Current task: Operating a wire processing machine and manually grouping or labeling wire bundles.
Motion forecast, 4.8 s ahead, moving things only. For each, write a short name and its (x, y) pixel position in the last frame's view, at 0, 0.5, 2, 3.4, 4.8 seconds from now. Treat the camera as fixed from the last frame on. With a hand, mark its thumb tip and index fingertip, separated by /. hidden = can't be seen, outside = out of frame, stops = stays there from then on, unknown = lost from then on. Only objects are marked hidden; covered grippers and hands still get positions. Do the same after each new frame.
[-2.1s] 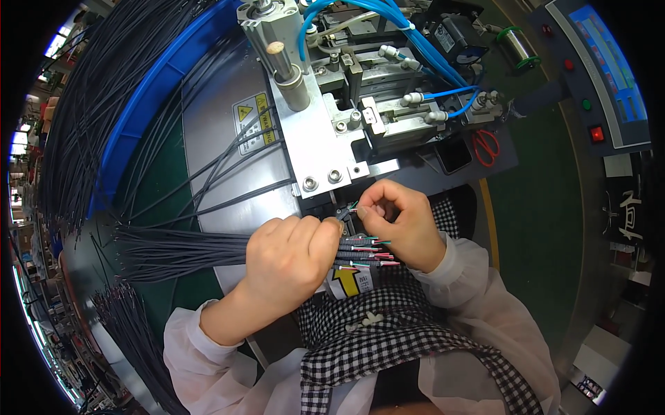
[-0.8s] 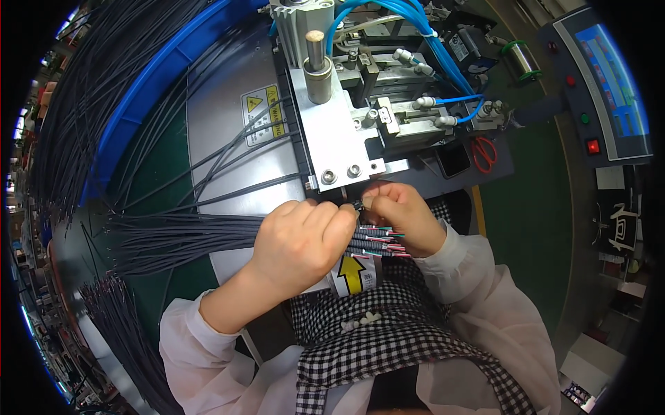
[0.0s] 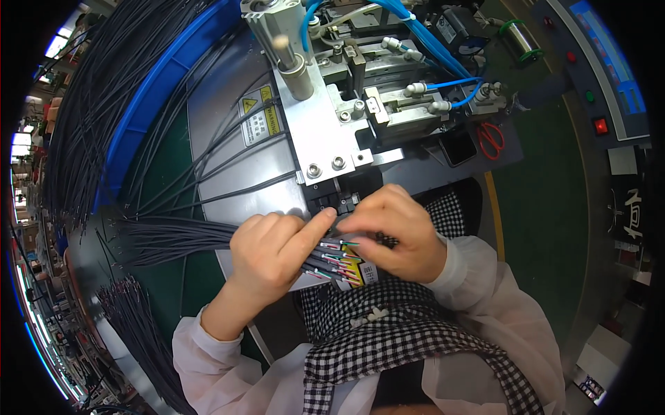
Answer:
bundle of dark grey cables: (206, 237) (215, 241) (223, 236) (225, 233) (212, 247)
single dark grey cable: hidden (344, 219) (350, 203) (355, 201) hidden
left hand: (309, 240)/(324, 213) (330, 235)/(327, 222) (338, 220)/(335, 217) (333, 222)/(334, 213) (322, 244)/(327, 233)
right hand: (358, 228)/(356, 221) (364, 223)/(358, 214) (365, 201)/(367, 199) (368, 198)/(370, 210) (366, 230)/(361, 221)

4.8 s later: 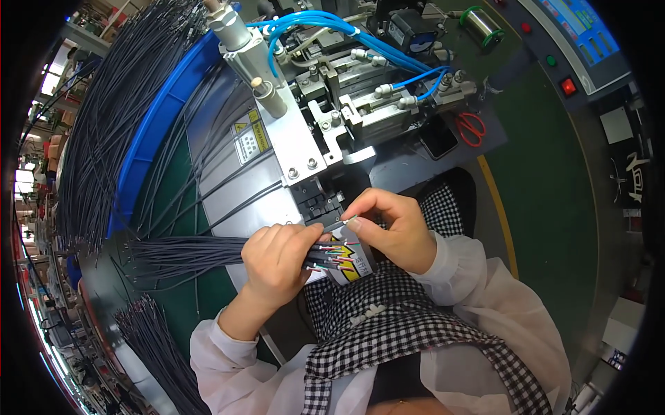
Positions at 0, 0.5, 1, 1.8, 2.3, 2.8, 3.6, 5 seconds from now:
bundle of dark grey cables: (218, 251) (223, 259) (224, 253) (224, 251) (223, 237) (227, 240) (228, 239) (207, 239)
single dark grey cable: (332, 226) (338, 226) (338, 228) (347, 238) (337, 209) (337, 205) (336, 205) hidden
left hand: (316, 242)/(316, 230) (324, 250)/(323, 234) (322, 246)/(319, 235) (324, 252)/(325, 236) (320, 228)/(323, 215) (325, 228)/(322, 217) (325, 223)/(320, 224) (289, 227)/(299, 207)
right hand: (352, 225)/(346, 217) (357, 223)/(350, 217) (359, 222)/(351, 218) (359, 224)/(353, 226) (355, 201)/(356, 199) (350, 202)/(355, 202) (353, 204)/(358, 202) (358, 197)/(357, 199)

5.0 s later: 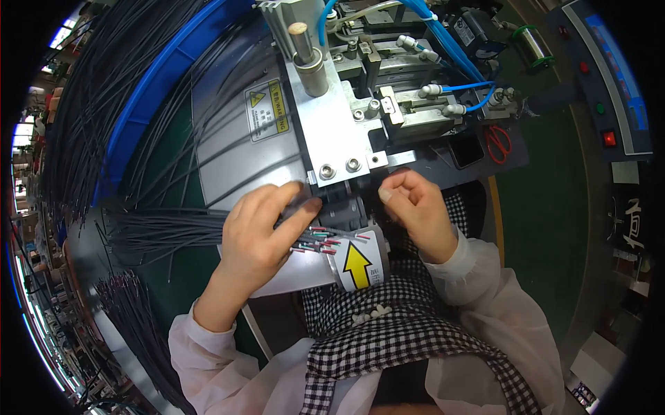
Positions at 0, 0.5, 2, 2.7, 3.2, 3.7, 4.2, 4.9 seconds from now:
bundle of dark grey cables: (203, 227) (214, 235) (220, 235) (224, 232) (228, 229) (228, 229) (226, 225) (215, 235)
single dark grey cable: hidden (353, 225) (356, 223) (358, 212) (357, 204) (358, 203) (360, 201) hidden
left hand: (299, 222)/(316, 201) (323, 237)/(336, 213) (343, 241)/(342, 230) (346, 233)/(341, 224) (340, 223)/(338, 225) (342, 220)/(342, 220) (329, 228)/(343, 209) (322, 242)/(342, 215)
right hand: (379, 198)/(378, 199) (371, 225)/(369, 218) (373, 220)/(373, 214) (371, 214)/(378, 213) (370, 205)/(375, 204) (371, 195)/(367, 198) (369, 194)/(365, 200) (362, 235)/(358, 230)

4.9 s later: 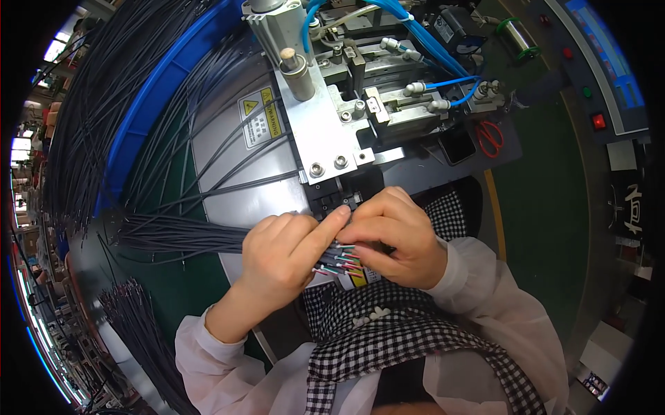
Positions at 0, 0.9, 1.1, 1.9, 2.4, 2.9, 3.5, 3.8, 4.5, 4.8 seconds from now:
bundle of dark grey cables: (216, 238) (221, 240) (220, 236) (228, 234) (228, 233) (229, 233) (206, 226) (220, 233) stops
single dark grey cable: hidden (356, 233) (355, 219) (352, 204) (355, 202) (356, 201) hidden hidden hidden hidden
single dark grey cable: hidden hidden hidden hidden hidden hidden hidden (342, 230) (348, 216) (346, 213)
left hand: (320, 242)/(338, 214) (334, 251)/(336, 233) (333, 242)/(338, 228) (332, 227)/(336, 218) (341, 216)/(338, 217) (342, 217)/(339, 215) (302, 227)/(316, 202) (322, 237)/(336, 207) (330, 228)/(329, 217) (329, 231)/(326, 225)
right hand: (358, 232)/(354, 227) (373, 223)/(365, 220) (374, 212)/(370, 210) (365, 199)/(368, 197) (372, 196)/(373, 194) (370, 195)/(370, 211) (373, 205)/(374, 209) (363, 225)/(359, 221) (373, 212)/(367, 208) (367, 213)/(366, 213)

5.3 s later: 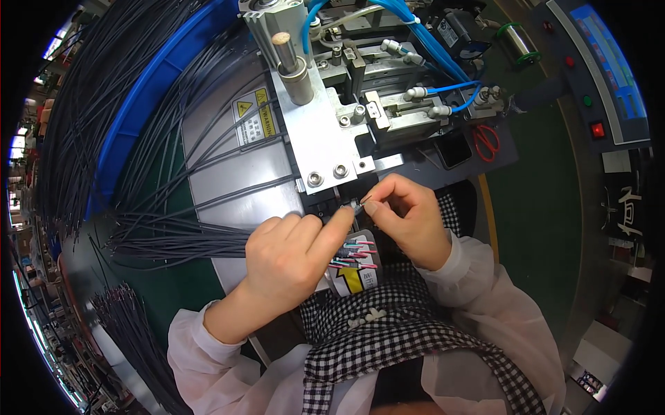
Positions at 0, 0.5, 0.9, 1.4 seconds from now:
left hand: (332, 238)/(339, 222) (324, 243)/(348, 213) (324, 244)/(347, 210) (325, 242)/(349, 206)

